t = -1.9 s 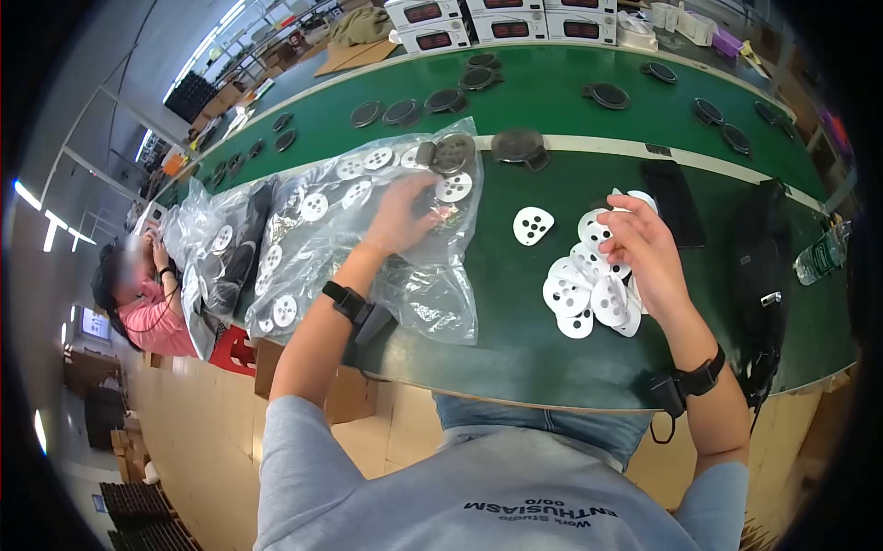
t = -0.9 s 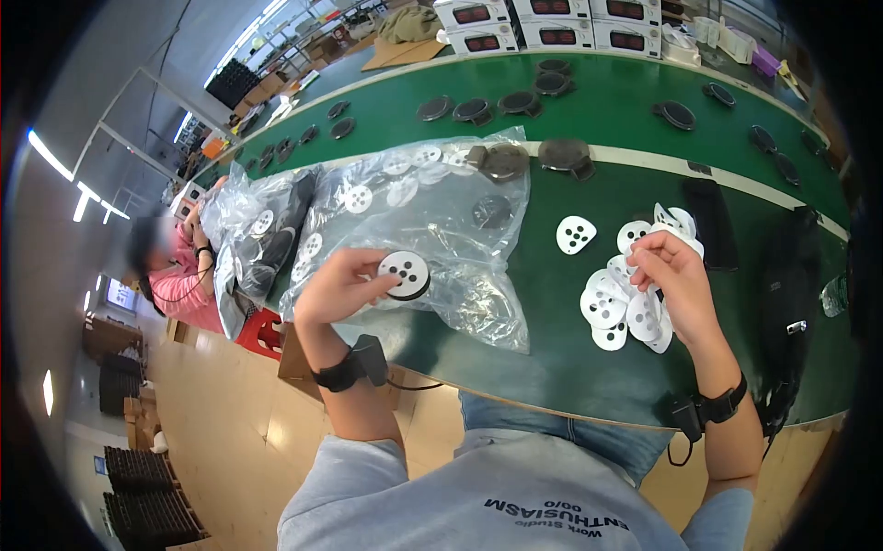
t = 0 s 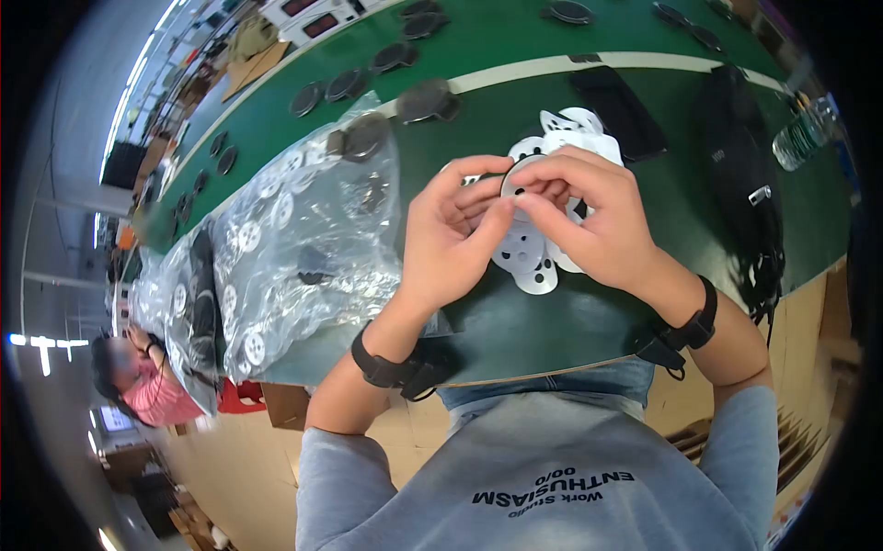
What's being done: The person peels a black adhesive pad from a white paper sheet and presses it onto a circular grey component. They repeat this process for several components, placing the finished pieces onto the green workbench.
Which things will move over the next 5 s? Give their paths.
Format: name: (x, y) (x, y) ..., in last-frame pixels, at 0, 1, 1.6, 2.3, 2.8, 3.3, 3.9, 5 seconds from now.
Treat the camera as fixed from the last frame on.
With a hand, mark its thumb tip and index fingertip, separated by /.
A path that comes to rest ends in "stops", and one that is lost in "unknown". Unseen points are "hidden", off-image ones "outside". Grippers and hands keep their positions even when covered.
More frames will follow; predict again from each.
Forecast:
black adhesive pad: (521, 182) (514, 177) (524, 186) (488, 170) (508, 215) (543, 154) (562, 123) (565, 125)
white backing paper: (526, 180) (517, 175) (532, 185) (577, 182) hidden hidden hidden hidden
round grey component: (306, 99) (306, 99) (306, 99) (306, 99) (306, 99) (306, 99) (306, 99) outside
left hand: (505, 197)/(496, 165) (501, 214)/(506, 202) (515, 221)/(517, 209) (455, 185)/(456, 176) (508, 218)/(523, 226) (497, 132)/(526, 162) (539, 93)/(547, 137) (343, 14)/outside
right hand: (532, 204)/(525, 188) (529, 207)/(526, 195) (537, 216)/(541, 207) (548, 189)/(552, 163) (529, 236)/(514, 207) (557, 184)/(565, 141) (569, 165)/(580, 117) (592, 130)/(557, 99)

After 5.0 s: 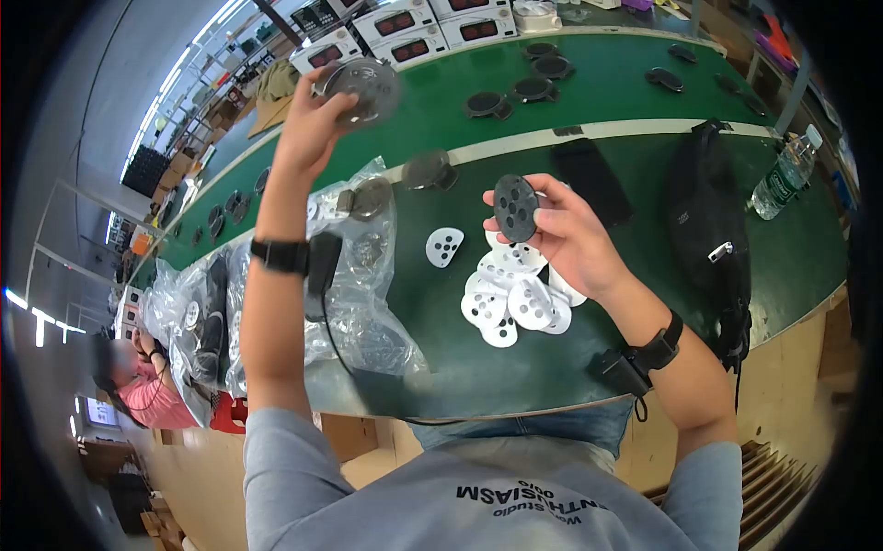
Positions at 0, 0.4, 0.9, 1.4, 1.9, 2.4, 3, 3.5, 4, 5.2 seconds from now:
black adhesive pad: (516, 208) (470, 248) (448, 228) (447, 232) (448, 236) (442, 236) (426, 248) (438, 250) (467, 184) (485, 84)
round grey component: (360, 92) (445, 207) (475, 226) (469, 239) (460, 242) (458, 243) (454, 247) (451, 249) (471, 185) (485, 85)
black adhesive pad: (317, 304) (317, 304) (317, 304) (317, 304) (317, 304) (317, 304) (317, 304) (317, 304) (317, 304) (395, 269)
left hand: (354, 98)/(348, 68) (435, 223)/(423, 205) (464, 263)/(458, 219) (478, 277)/(464, 237) (478, 278)/(462, 237) (477, 279)/(462, 239) (463, 272)/(465, 241) (449, 250)/(450, 238) (427, 243)/(422, 224) (383, 278)/(393, 270)
right hand: (537, 212)/(513, 186) (503, 244)/(498, 217) (504, 242)/(516, 203) (505, 244)/(514, 205) (505, 243)/(514, 206) (499, 249)/(507, 214) (484, 273)/(489, 230) (497, 241)/(504, 217) (529, 195)/(526, 174) (488, 267)/(487, 258)

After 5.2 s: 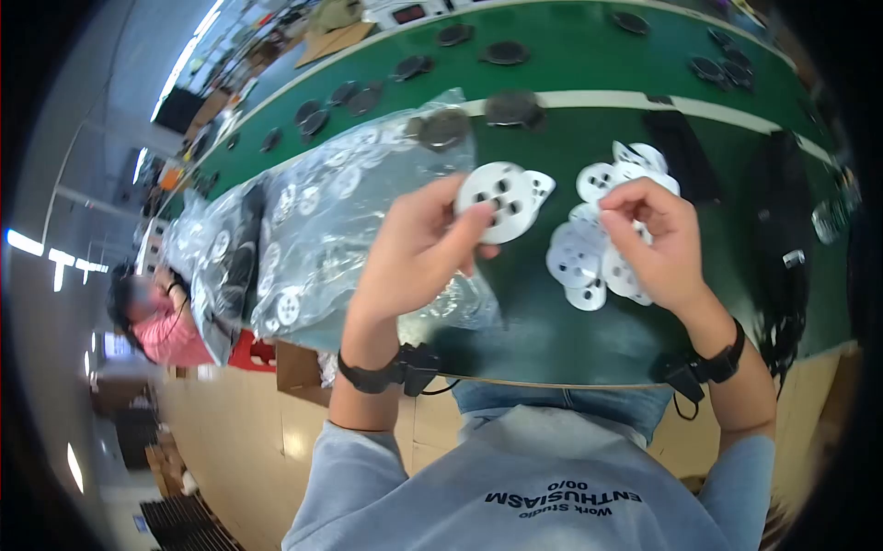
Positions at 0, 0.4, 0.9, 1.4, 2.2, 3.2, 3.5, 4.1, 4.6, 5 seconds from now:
black adhesive pad: (497, 202) (598, 189) (569, 206) (593, 181) (591, 191) (593, 193) (598, 197) (602, 196) (555, 169) (617, 214)
white backing paper: (497, 202) (596, 190) (569, 207) (595, 181) (592, 192) (594, 194) (600, 198) (608, 201) (649, 196) hidden
left hand: (488, 209)/(496, 202) (572, 198)/(588, 198) (567, 197)/(580, 175) (570, 209)/(576, 186) (586, 226)/(585, 211) (588, 230)/(589, 213) (591, 235)/(594, 218) (589, 226)/(590, 213) (523, 177)/(527, 157) (579, 210)/(590, 199)
right hand: (604, 217)/(604, 207) (607, 216)/(609, 199) (603, 225)/(598, 203) (606, 215)/(607, 198) (602, 222)/(600, 210) (609, 226)/(605, 215) (609, 223)/(611, 211) (611, 220)/(617, 217) (631, 203)/(647, 182) (584, 227)/(626, 162)

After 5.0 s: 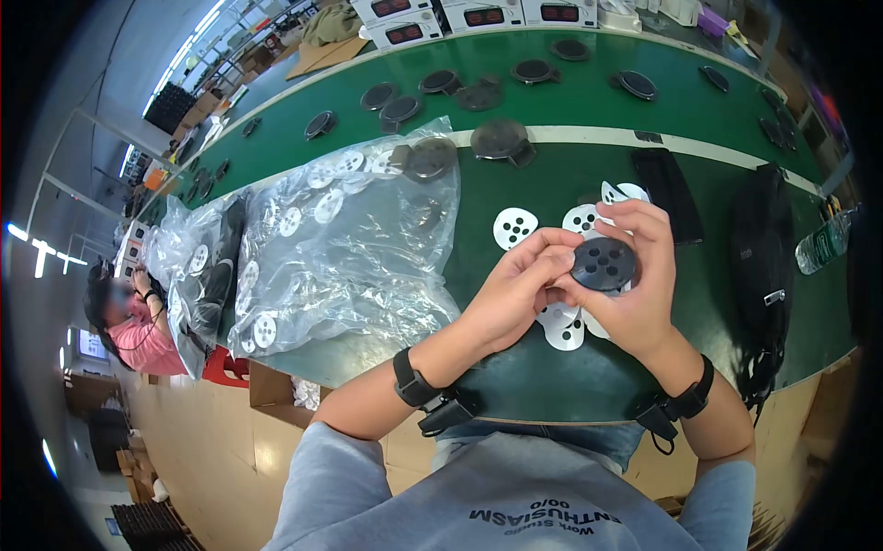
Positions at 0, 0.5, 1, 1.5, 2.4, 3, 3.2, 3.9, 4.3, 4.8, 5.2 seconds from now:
black adhesive pad: (603, 263) (655, 227) (643, 232) (628, 211) (608, 221) (577, 229) (581, 233) (581, 238) (581, 238) (570, 243) (566, 268)
round grey component: (479, 95) (479, 95) (513, 94) (528, 69) (550, 218) (540, 236) (544, 244) (546, 250) (553, 250) (558, 242) (565, 265)
left hand: (565, 256)/(576, 244) (586, 252)/(597, 222) (542, 114)/(515, 87) (518, 64)/(511, 37) (534, 247)/(535, 208) (557, 285)/(547, 222) (563, 293)/(552, 231) (563, 299)/(554, 235) (565, 296)/(554, 238) (550, 276)/(548, 232) (556, 273)/(556, 249)
right hand: (569, 275)/(617, 213) (628, 232)/(649, 195) (656, 227)/(616, 182) (653, 217)/(629, 167) (633, 231)/(612, 208) (589, 257)/(587, 236) (595, 249)/(592, 233) (596, 243)/(590, 235) (590, 249)/(589, 237) (562, 287)/(574, 243) (584, 253)/(592, 242)

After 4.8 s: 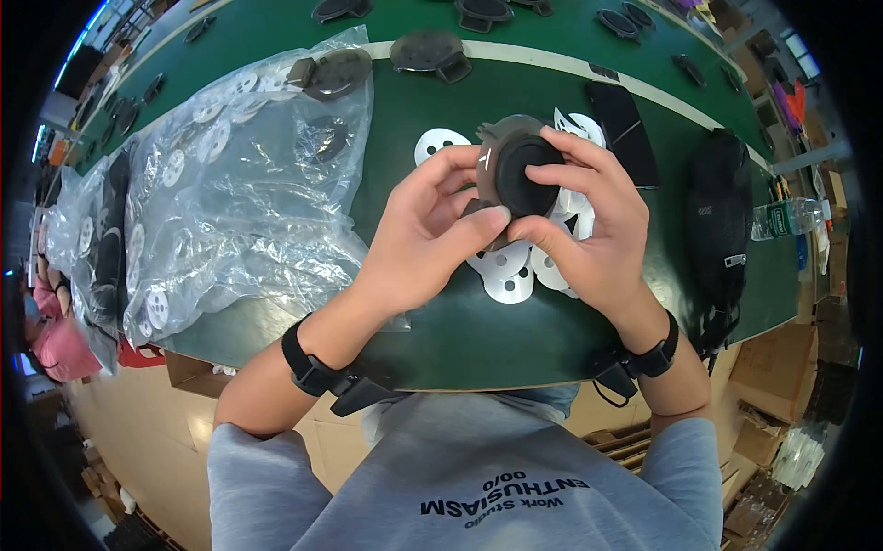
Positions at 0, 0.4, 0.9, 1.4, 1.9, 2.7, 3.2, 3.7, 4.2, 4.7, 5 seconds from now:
black adhesive pad: (528, 175) (521, 207) (598, 45) (693, 46) stops
round grey component: (517, 172) (522, 204) (600, 47) (694, 46) stops
black adhesive pad: (323, 139) (323, 139) (323, 139) (323, 139) (297, 151) (540, 195) (531, 170) (538, 167) (538, 171) stops
white backing paper: hidden hidden hidden hidden hidden (538, 194) (533, 171) (535, 167) (537, 170) stops
left hand: (505, 218)/(500, 159) (511, 214)/(509, 182) (358, 133)/(351, 108) (253, 217)/(240, 158) (303, 164)/(287, 133) (504, 185)/(516, 159) (516, 209)/(520, 197) (512, 217)/(516, 200) (518, 221)/(522, 209) (519, 218)/(524, 204) (519, 217)/(524, 200)
right hand: (516, 231)/(537, 175) (549, 190)/(557, 176) (647, 114)/(627, 94) (584, 156)/(558, 124) (566, 166)/(544, 152) (562, 183)/(560, 145) (542, 204)/(547, 184) (551, 209)/(547, 193) (548, 218)/(547, 198) stops

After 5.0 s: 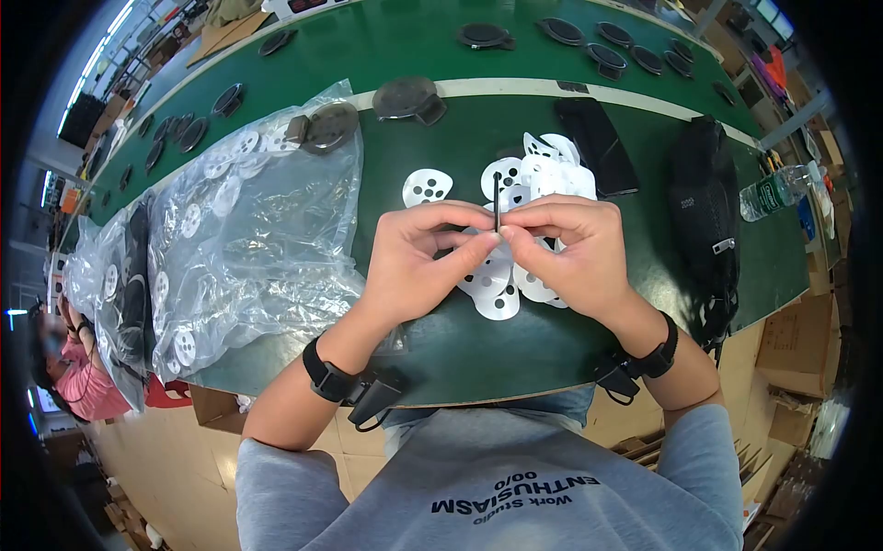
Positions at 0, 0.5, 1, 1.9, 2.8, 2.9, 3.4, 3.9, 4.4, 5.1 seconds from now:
black adhesive pad: (497, 201) (493, 201) (497, 196) (492, 202) (495, 208) (498, 215) (497, 237) (439, 173) (500, 209) (550, 185)
white backing paper: (499, 201) (501, 201) (501, 196) (498, 199) (500, 208) (503, 216) (507, 233) (574, 220) hidden hidden
left hand: (488, 240)/(491, 225) (486, 249)/(492, 232) (486, 236)/(494, 215) (477, 225)/(482, 221) (487, 243)/(492, 234) (485, 243)/(488, 235) (489, 251)/(485, 245) (408, 184)/(405, 160) (482, 236)/(502, 209) (267, 89)/(264, 88)
right hand: (511, 234)/(507, 222) (515, 235)/(509, 223) (516, 224)/(508, 211) (524, 226)/(521, 217) (514, 242)/(516, 230) (516, 250)/(518, 238) (517, 262)/(528, 254) (566, 178)/(587, 182) (503, 255)/(518, 216) (590, 220)/(540, 140)

